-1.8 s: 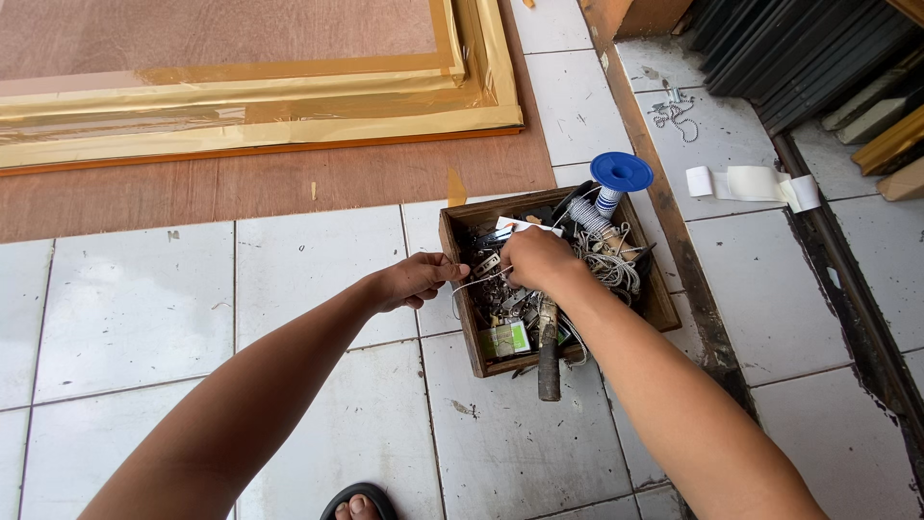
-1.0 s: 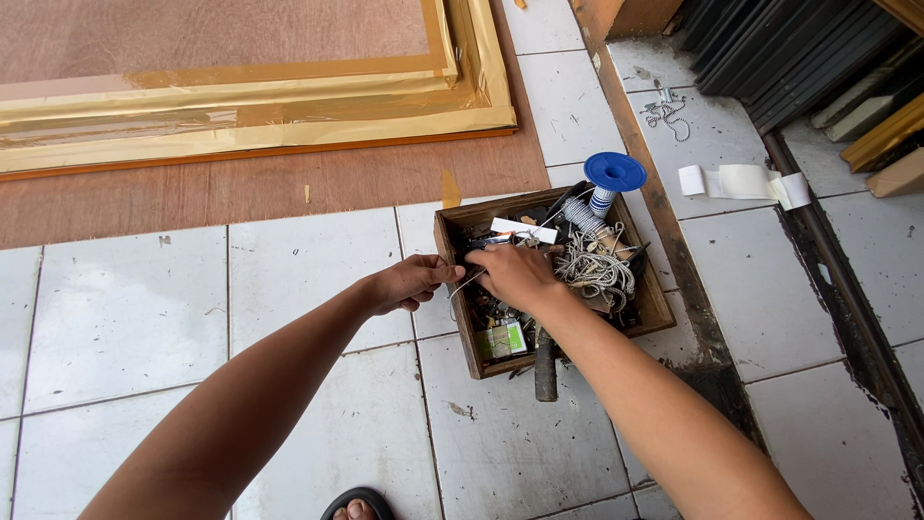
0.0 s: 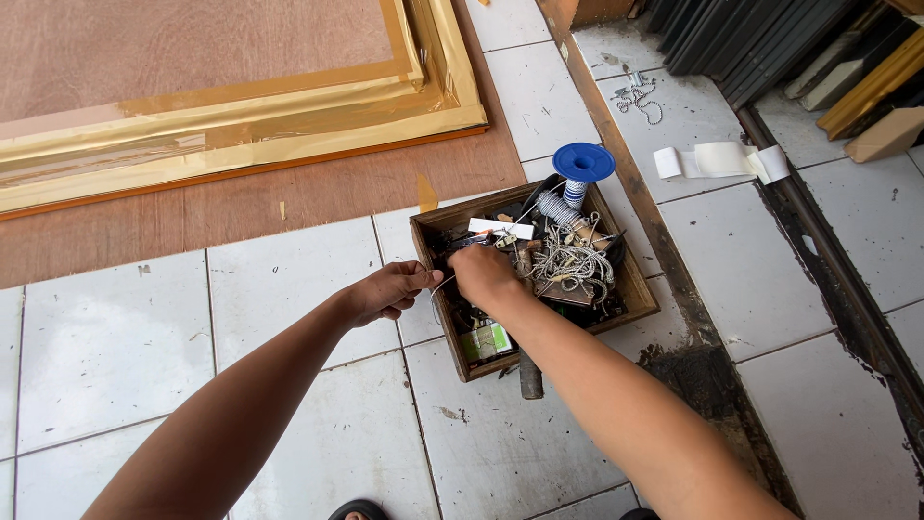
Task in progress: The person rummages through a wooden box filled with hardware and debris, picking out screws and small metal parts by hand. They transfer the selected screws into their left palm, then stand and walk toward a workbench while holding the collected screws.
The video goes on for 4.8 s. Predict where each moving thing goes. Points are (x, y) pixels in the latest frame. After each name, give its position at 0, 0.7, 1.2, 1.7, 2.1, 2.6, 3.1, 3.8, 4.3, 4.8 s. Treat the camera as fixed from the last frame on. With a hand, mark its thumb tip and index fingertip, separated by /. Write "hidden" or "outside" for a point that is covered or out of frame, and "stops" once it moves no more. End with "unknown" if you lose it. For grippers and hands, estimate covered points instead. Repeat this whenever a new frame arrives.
left hand: (444, 278)/(421, 284) (442, 279)/(419, 286) (441, 280)/(418, 287) (440, 281)/(417, 287) (443, 281)/(419, 287) (442, 280)/(419, 286) (442, 281)/(420, 287) (442, 281)/(420, 288) (398, 222)/(401, 240) (444, 249)/(449, 244)
right hand: (465, 279)/(457, 280) (460, 273)/(452, 262) (467, 291)/(462, 286) (467, 300)/(477, 311) (487, 285)/(486, 284) (474, 251)/(476, 231) (476, 284)/(464, 287) (482, 302)/(464, 290) (458, 257)/(445, 246) (455, 254)/(446, 243)

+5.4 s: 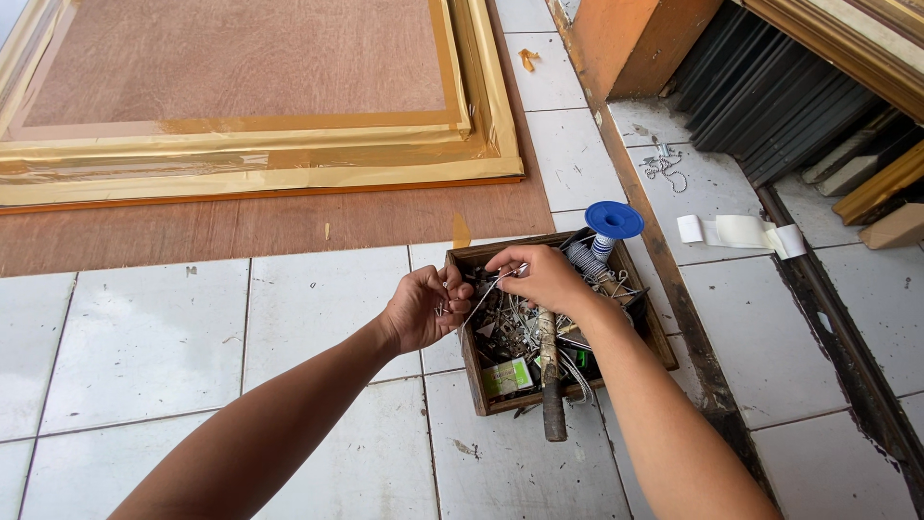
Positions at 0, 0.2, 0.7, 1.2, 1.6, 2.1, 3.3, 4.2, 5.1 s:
left hand: (449, 284)/(451, 283) (440, 281)/(449, 288) (456, 277)/(447, 302) (476, 329)/(469, 333) (478, 330)/(473, 333) (475, 337)/(473, 337) (486, 361)/(480, 365) (479, 322)/(464, 328) (475, 320)/(464, 328)
right hand: (502, 287)/(490, 268) (521, 284)/(506, 275) (528, 256)/(519, 245) (513, 303)/(489, 296) (505, 321)/(495, 327) (512, 320)/(498, 319) (517, 305)/(496, 307) (519, 315)/(492, 296) (505, 310)/(491, 304)

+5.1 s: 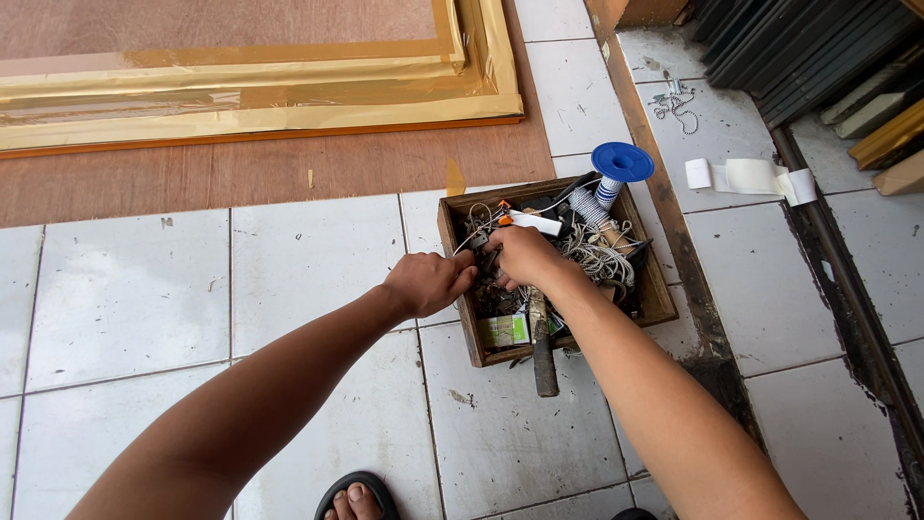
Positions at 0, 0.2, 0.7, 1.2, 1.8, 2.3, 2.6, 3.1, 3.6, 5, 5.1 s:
left hand: (471, 268)/(460, 277) (473, 269)/(462, 277) (473, 271)/(460, 278) (471, 271)/(460, 279) (471, 270)/(460, 278) (471, 270)/(461, 279) (468, 269)/(462, 278) (404, 206)/(435, 225) (389, 203)/(456, 212) (391, 203)/(456, 216) (385, 204)/(447, 216)
right hand: (503, 259)/(488, 253) (500, 276)/(484, 271) (509, 259)/(498, 264) (512, 267)/(499, 265) (512, 278)/(505, 283) (507, 274)/(496, 279) (486, 276)/(482, 273) (494, 273)/(494, 276) (465, 226)/(465, 224) (448, 237)/(457, 228) (482, 254)/(491, 250)

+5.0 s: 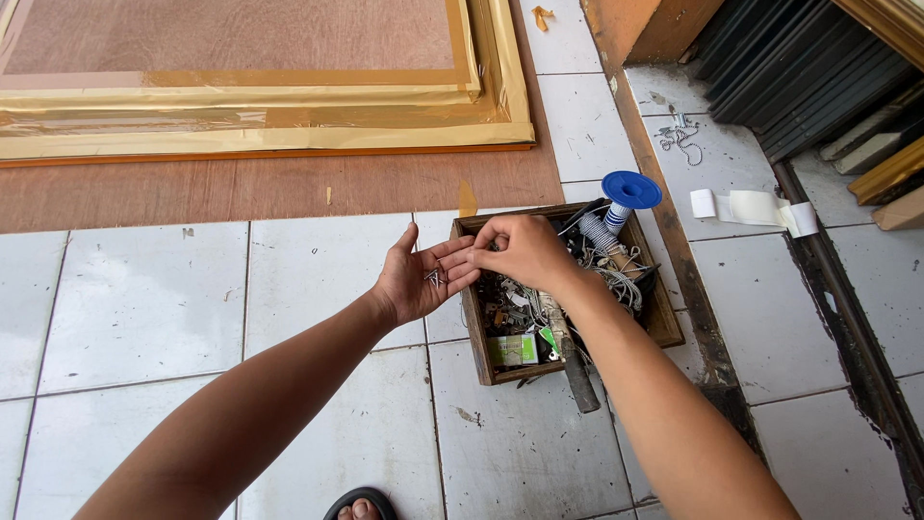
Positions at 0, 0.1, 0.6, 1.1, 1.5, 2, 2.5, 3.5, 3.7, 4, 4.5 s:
handful of small screws: (432, 277) (428, 277) hidden hidden hidden (424, 287) (425, 289) (425, 292) (430, 295) stops
left hand: (410, 225)/(472, 240) (404, 226)/(464, 239) (395, 232)/(438, 248) (400, 233)/(441, 252) (392, 234)/(433, 254) (415, 232)/(460, 259) (441, 245)/(433, 279) (435, 240)/(493, 260) (428, 222)/(501, 271) (429, 224)/(500, 275) (435, 232)/(497, 284)
right hand: (468, 260)/(476, 252) (500, 279)/(508, 274) (518, 298)/(515, 303) (516, 296)/(507, 296) (513, 289)/(507, 294) (487, 242)/(488, 248) (513, 302)/(510, 306) (517, 190)/(511, 184) (512, 189)/(508, 181) (465, 240)/(462, 233) (489, 261)/(467, 255)

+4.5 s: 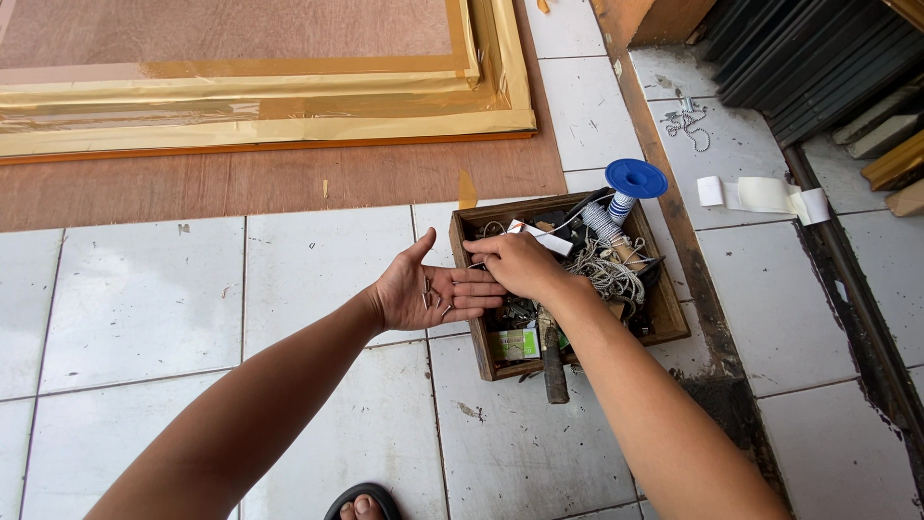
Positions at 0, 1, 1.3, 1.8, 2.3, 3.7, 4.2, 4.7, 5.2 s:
small green and blue carton: (514, 344) (514, 344) (516, 341) (498, 288) (507, 263) stops
left hand: (431, 226)/(495, 279) (453, 267)/(464, 281) (462, 256)/(449, 281) (485, 282)/(457, 292) stops
right hand: (487, 255)/(464, 249) (510, 364)/(486, 296) (506, 348)/(503, 319) (510, 297)/(499, 256) (504, 337)/(492, 279) (523, 329)/(508, 314) (545, 330)/(517, 321) (520, 342)/(512, 330) (516, 342)/(523, 337)

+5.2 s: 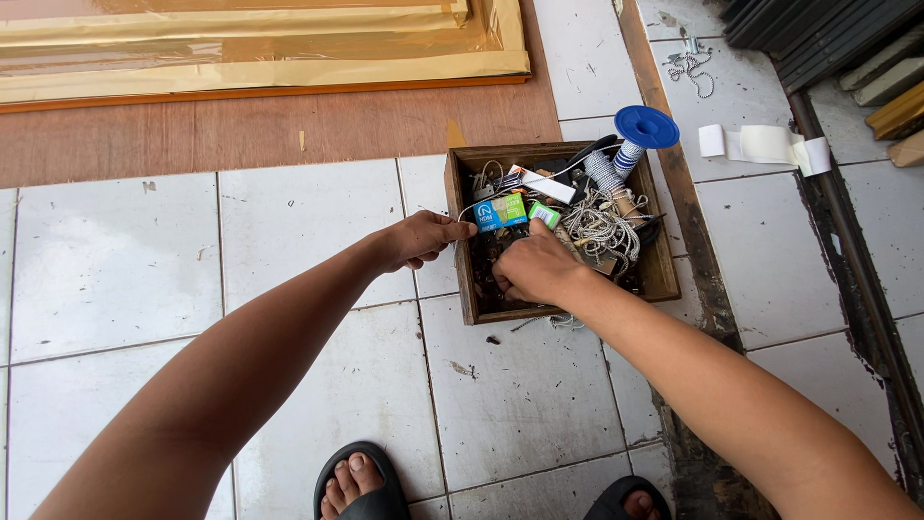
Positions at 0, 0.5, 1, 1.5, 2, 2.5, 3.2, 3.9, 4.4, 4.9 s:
left hand: (475, 233)/(447, 240) (475, 232)/(447, 241) (474, 233)/(448, 241) (427, 188)/(426, 214) (454, 184)/(496, 199) (448, 177)/(492, 203) (421, 165)/(484, 202) (427, 171)/(490, 212) (432, 168)/(509, 214) (417, 168)/(491, 203)
right hand: (507, 295)/(515, 290) (516, 273)/(523, 283) (502, 287)/(512, 291) (497, 238)/(497, 249) (495, 211)/(499, 207) (465, 214)/(450, 211) (440, 224)/(445, 221) (445, 228)/(449, 225) (481, 171)/(488, 198) (453, 227)/(462, 235)

